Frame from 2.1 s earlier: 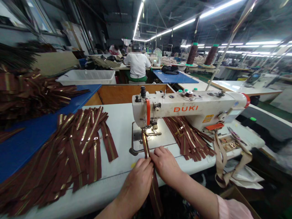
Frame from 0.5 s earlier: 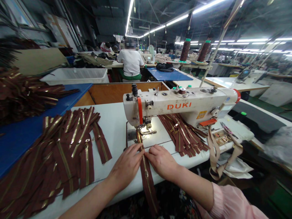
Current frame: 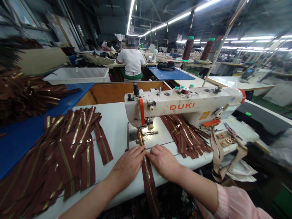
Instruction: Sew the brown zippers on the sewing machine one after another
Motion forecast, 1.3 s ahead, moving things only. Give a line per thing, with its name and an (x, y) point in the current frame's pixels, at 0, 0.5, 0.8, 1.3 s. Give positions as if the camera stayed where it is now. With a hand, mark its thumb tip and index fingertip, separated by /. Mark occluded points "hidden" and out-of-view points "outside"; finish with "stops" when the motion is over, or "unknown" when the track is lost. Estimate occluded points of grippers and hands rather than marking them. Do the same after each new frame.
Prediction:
brown zipper with gold teeth: (147, 172) (145, 165) (143, 157) (141, 154)
left hand: (141, 159)/(148, 153) (140, 148)/(146, 142) (139, 147)/(144, 141) (136, 147)/(143, 140)
right hand: (149, 160)/(148, 158) (146, 147)/(146, 147) (144, 141)/(143, 142) (145, 141)/(144, 142)

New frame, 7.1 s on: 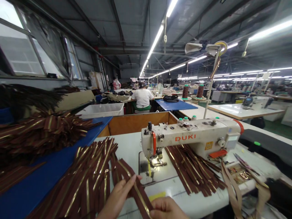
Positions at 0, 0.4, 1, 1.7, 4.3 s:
brown zipper with gold teeth: (136, 188) (147, 182) (150, 182) (150, 183) (152, 177)
left hand: (137, 176)/(140, 181) (145, 155)/(145, 156) (150, 185)/(151, 175) (151, 185)/(154, 178) (152, 175)/(154, 169)

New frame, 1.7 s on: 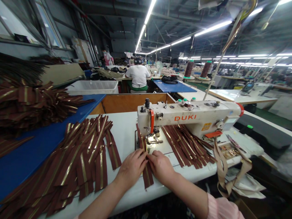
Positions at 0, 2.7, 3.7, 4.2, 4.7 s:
brown zipper with gold teeth: (145, 157) (146, 152) (149, 151) (149, 151) (148, 148)
left hand: (146, 159)/(149, 153) (147, 151)/(149, 146) (149, 152)/(150, 146) (149, 151)/(150, 145) (151, 159)/(149, 148)

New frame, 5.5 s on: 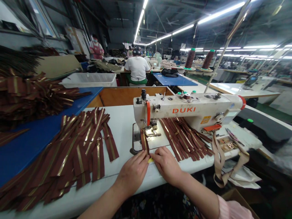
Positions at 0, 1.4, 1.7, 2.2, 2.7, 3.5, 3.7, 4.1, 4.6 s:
brown zipper with gold teeth: (145, 144) (144, 143) (144, 142) (144, 142) (144, 142) (144, 140) (144, 140) (144, 136) (144, 134)
left hand: (146, 164)/(150, 157) (147, 164)/(151, 158) (147, 165)/(151, 158) (146, 165)/(151, 158) (147, 164)/(152, 158) (146, 164)/(150, 157) (146, 160)/(150, 155) (146, 149)/(149, 146) (147, 148)/(148, 144)
right hand: (152, 159)/(149, 159) (151, 148)/(149, 149) (147, 146)/(147, 146) (147, 150)/(148, 150) (147, 151)/(148, 151) (148, 149)/(149, 150) (147, 147)/(149, 148) (147, 141)/(148, 143) (147, 142)/(148, 144)

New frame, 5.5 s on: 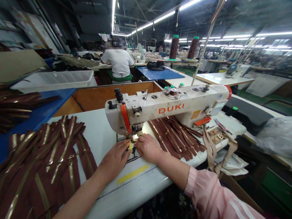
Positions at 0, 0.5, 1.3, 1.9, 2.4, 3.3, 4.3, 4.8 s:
brown zipper with gold teeth: (131, 137) (129, 139) (120, 163) (142, 189) (108, 185) (88, 189) (87, 193) (76, 212)
left hand: (131, 150)/(132, 144) (128, 151)/(131, 150) (116, 162)/(118, 162) outside/(133, 212) (88, 203)/(88, 201) (129, 160)/(133, 161) (128, 163)/(136, 157) (128, 165)/(136, 160)
right hand: (136, 147)/(137, 149) (136, 147)/(137, 150) (148, 176)/(143, 178) unknown

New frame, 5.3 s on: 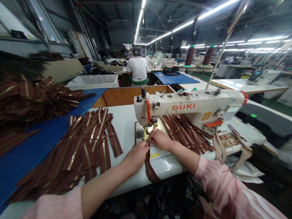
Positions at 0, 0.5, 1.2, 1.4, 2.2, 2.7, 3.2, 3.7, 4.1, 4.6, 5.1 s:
brown zipper with gold teeth: (149, 167) (147, 170) (148, 166) (150, 166) (151, 169) (150, 168) (150, 166) (150, 166) (149, 166) (150, 159) (149, 154)
left hand: (147, 150)/(152, 153) (144, 153)/(151, 149) (142, 152)/(150, 147) (143, 147)/(150, 142) (144, 143)/(149, 138) (145, 142)/(150, 137) (144, 141)/(150, 137) (144, 142)/(150, 138) (143, 143)/(149, 138) (151, 165)/(157, 157) (152, 163)/(159, 157)
right hand: (150, 140)/(149, 141) (149, 139)/(149, 140) (151, 136)/(149, 137) (151, 140)/(150, 142) (149, 142)/(149, 143) (149, 142)/(149, 143) (149, 142)/(149, 143) (149, 141)/(149, 143) (150, 141)/(148, 142) (155, 152)/(150, 154) (154, 152)/(149, 153)

